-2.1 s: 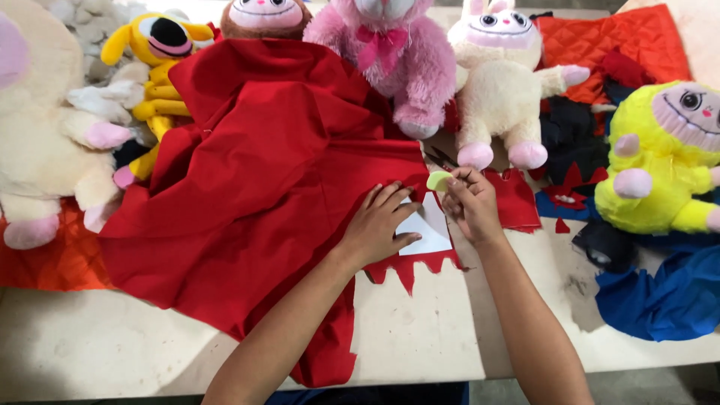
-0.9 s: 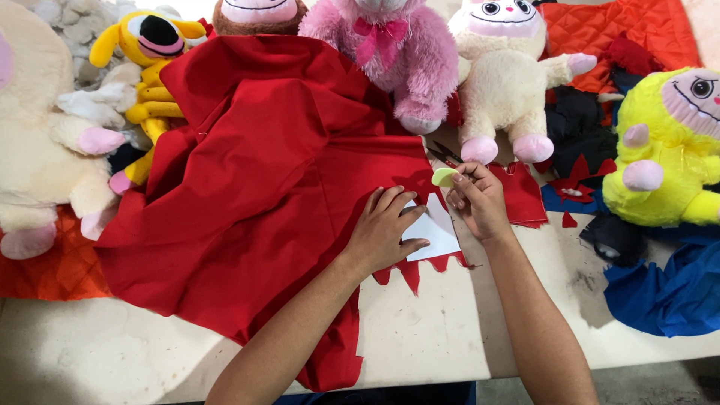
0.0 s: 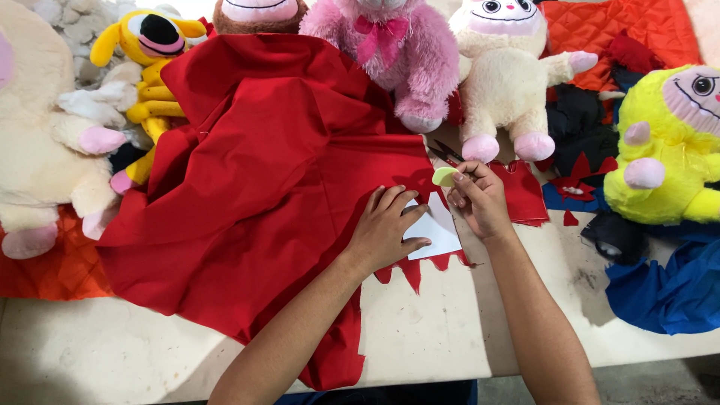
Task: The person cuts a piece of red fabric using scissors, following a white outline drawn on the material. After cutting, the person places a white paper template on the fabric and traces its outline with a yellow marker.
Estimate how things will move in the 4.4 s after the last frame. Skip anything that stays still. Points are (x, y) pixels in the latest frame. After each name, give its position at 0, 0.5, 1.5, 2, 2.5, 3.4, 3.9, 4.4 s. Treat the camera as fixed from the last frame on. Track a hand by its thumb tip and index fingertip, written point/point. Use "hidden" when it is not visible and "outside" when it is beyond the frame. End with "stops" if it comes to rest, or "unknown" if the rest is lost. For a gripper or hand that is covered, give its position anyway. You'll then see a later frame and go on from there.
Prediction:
yellow tailor's chalk: (444, 177) (445, 177) (441, 201) (417, 254) (412, 262) (455, 251) (480, 216) (472, 212)
left hand: (425, 239)/(427, 209) (425, 238)/(427, 210) (427, 240)/(426, 230) (421, 237)/(427, 218) (421, 239)/(427, 229) (424, 241)/(426, 230) (427, 241)/(433, 225) (425, 241)/(435, 228)
right hand: (457, 174)/(458, 169) (456, 175)/(457, 169) (446, 203)/(450, 195) (428, 258)/(425, 250) (429, 264)/(424, 263) (471, 257)/(470, 253) (486, 223)/(477, 209) (477, 219)/(467, 210)

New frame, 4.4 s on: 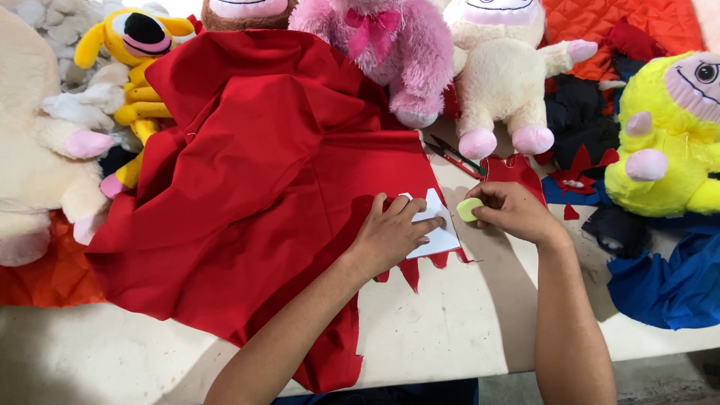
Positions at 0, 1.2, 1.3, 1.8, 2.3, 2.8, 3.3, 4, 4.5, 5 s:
yellow tailor's chalk: (470, 209) (447, 195) (447, 194) (444, 186) (442, 183) (455, 179) (444, 184) (434, 183) (425, 185) (424, 193)
right hand: (475, 216)/(465, 208) (451, 200)/(448, 193) (450, 197)/(448, 191) (448, 189)/(445, 186) (446, 186)/(444, 181) (457, 181)/(455, 173) (446, 188)/(445, 184) (443, 183)/(436, 180) (433, 184)/(427, 186) (431, 190)/(424, 196)

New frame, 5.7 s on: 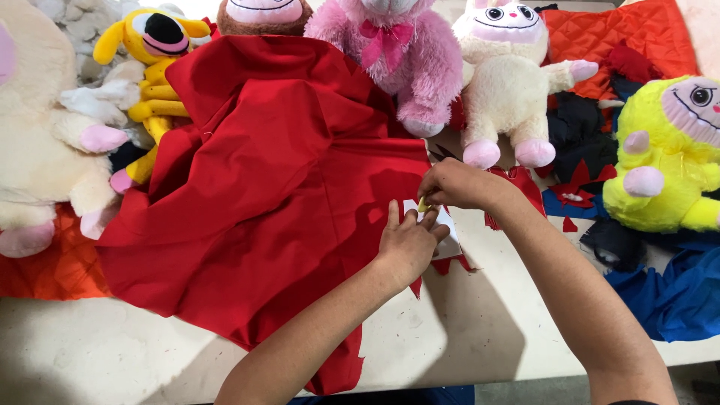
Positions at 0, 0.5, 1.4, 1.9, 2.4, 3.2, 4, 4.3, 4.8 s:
yellow tailor's chalk: (423, 204) (424, 201) (429, 203) (427, 202) (421, 193) (403, 196) (447, 182) (438, 184) (413, 198)
left hand: (430, 248)/(436, 238) (431, 248)/(439, 236) (432, 248)/(440, 235) (432, 249)/(440, 232) (433, 249)/(442, 232) (434, 249)/(444, 231) (427, 250)/(427, 239) (415, 249)/(426, 213) (403, 216)/(407, 174)
right hand: (432, 202)/(426, 204) (431, 200)/(427, 197) (433, 205)/(430, 200) (429, 204)/(429, 199) (424, 196)/(424, 190) (412, 196)/(402, 193) (452, 183)/(450, 180) (442, 185)/(441, 183) (412, 201)/(412, 198)

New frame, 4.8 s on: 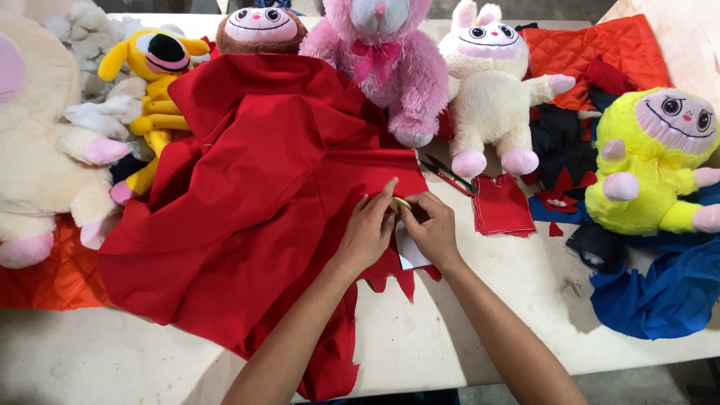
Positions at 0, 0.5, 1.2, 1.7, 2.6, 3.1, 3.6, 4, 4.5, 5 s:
yellow tailor's chalk: (402, 204) (384, 202) (366, 206) (369, 203) (372, 214) (378, 206) (402, 201) (398, 202) (394, 202) (393, 217)
left hand: (392, 220)/(396, 181) (384, 210)/(378, 204) (401, 253)/(403, 231) (414, 249)/(410, 220) (371, 216)/(368, 203) (378, 214)/(376, 205) (399, 203)/(401, 201) (393, 206)/(392, 206) (392, 208)/(386, 203) (387, 224)/(386, 226)
right hand: (401, 207)/(401, 203) (430, 191)/(412, 194) (418, 192)/(419, 189) (423, 236)/(426, 224) (412, 238)/(417, 213) (413, 239)/(409, 217) (412, 235)/(410, 225) stops

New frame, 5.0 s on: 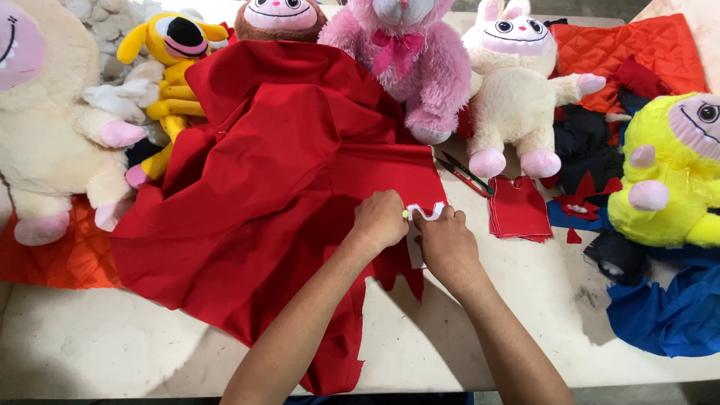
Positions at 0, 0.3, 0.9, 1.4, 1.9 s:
yellow tailor's chalk: (404, 214) (400, 219) (401, 235) (405, 251) (377, 190)
left hand: (397, 221)/(397, 223) (397, 229)/(397, 231) (397, 248)/(395, 250) (399, 264)/(398, 266) (376, 201)/(377, 197)

